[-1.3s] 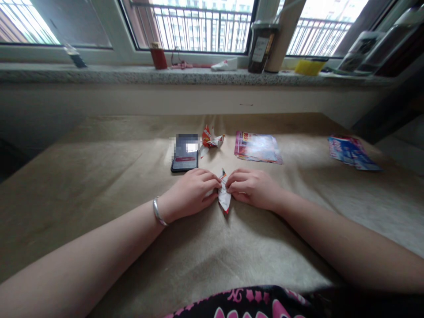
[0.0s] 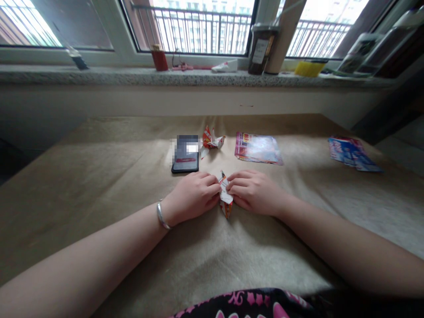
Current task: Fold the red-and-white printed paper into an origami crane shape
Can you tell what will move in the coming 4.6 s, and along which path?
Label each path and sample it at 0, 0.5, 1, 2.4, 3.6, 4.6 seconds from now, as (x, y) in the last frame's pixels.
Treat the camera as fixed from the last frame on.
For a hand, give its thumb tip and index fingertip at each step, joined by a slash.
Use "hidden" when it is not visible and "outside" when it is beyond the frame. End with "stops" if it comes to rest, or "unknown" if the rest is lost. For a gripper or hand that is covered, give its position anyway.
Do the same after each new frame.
right hand: (232, 196)/(230, 197) (232, 196)/(229, 199) (228, 195)/(228, 193) (227, 188)/(230, 193) (228, 186)/(235, 189) (227, 186)/(232, 184)

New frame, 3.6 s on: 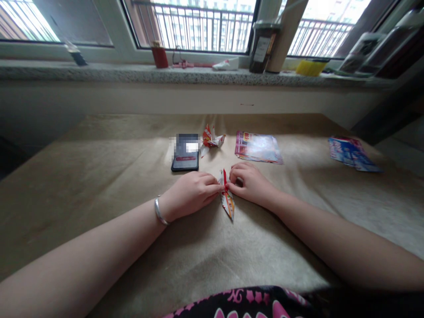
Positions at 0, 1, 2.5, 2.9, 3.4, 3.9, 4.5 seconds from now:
left hand: (219, 193)/(225, 191) (219, 192)/(226, 192) (216, 197)/(226, 195) (222, 195)/(223, 195) (220, 193)/(222, 189) (222, 195)/(223, 193) (223, 200)/(227, 197)
right hand: (228, 184)/(235, 187) (227, 185)/(232, 182) (233, 189)/(230, 193) (228, 194)/(225, 190) (226, 195)/(226, 187) (228, 196)/(226, 191) (233, 193)/(231, 196)

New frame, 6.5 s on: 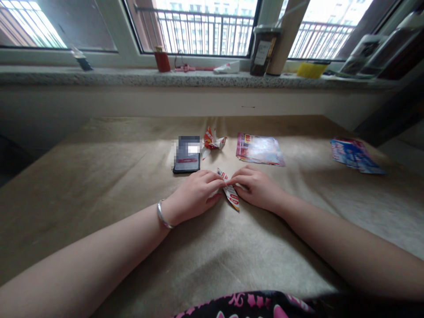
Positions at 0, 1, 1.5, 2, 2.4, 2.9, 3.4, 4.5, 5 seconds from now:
left hand: (221, 193)/(228, 188) (222, 194)/(221, 194) (223, 198)/(223, 195) (225, 196)/(223, 197) (221, 193)/(223, 192) (221, 192)/(222, 193) stops
right hand: (236, 187)/(226, 187) (231, 200)/(228, 197) (233, 193)/(229, 196) (232, 195)/(228, 197) (229, 193)/(229, 194) (229, 193)/(226, 192) (227, 190)/(226, 191) (230, 189)/(230, 190) (230, 186)/(228, 188)

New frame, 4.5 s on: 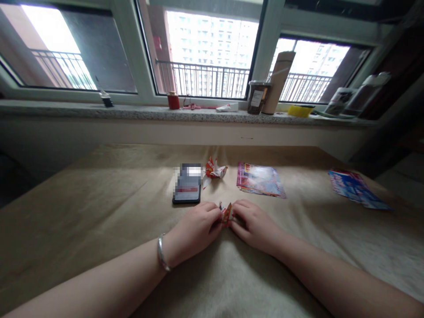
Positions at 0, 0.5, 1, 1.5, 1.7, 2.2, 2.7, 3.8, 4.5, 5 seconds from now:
left hand: (222, 223)/(221, 226) (222, 224)/(222, 225) (220, 227)/(228, 227) (219, 227)/(230, 224) (219, 227)/(230, 225) (220, 227)/(230, 223) (217, 227)/(227, 226) (220, 224)/(222, 226) (225, 225)/(223, 225) (223, 220)/(223, 221)
right hand: (232, 223)/(233, 224) (232, 219)/(230, 222) (232, 219)/(234, 220) (230, 219)/(228, 209) (229, 220)/(226, 209) (229, 219)/(222, 210) (229, 220)/(221, 208) (229, 228)/(230, 224) (226, 224)/(225, 221) (228, 218)/(230, 224)

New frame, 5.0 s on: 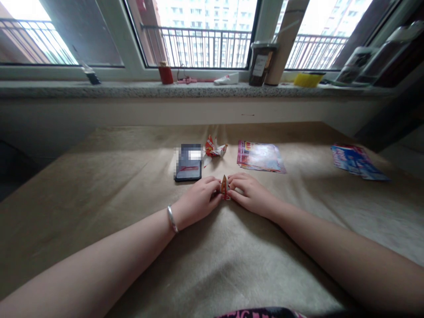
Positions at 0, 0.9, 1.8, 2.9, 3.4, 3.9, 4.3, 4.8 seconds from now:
red-and-white folded paper: (225, 188) (226, 187) (225, 188) (225, 189) (225, 189) (226, 195) (226, 199) (225, 198)
left hand: (223, 195)/(223, 196) (222, 194)/(220, 191) (223, 197)/(227, 195) (219, 203)/(228, 196) (216, 202)/(228, 197) (216, 198)/(227, 196) (222, 201)/(223, 199) (221, 198)/(223, 200)
right hand: (228, 193)/(230, 198) (230, 192)/(234, 195) (228, 192)/(229, 190) (230, 199)/(230, 201) (231, 198)/(231, 199) (233, 196)/(231, 198) (230, 205)/(232, 201) (231, 201)/(232, 200)

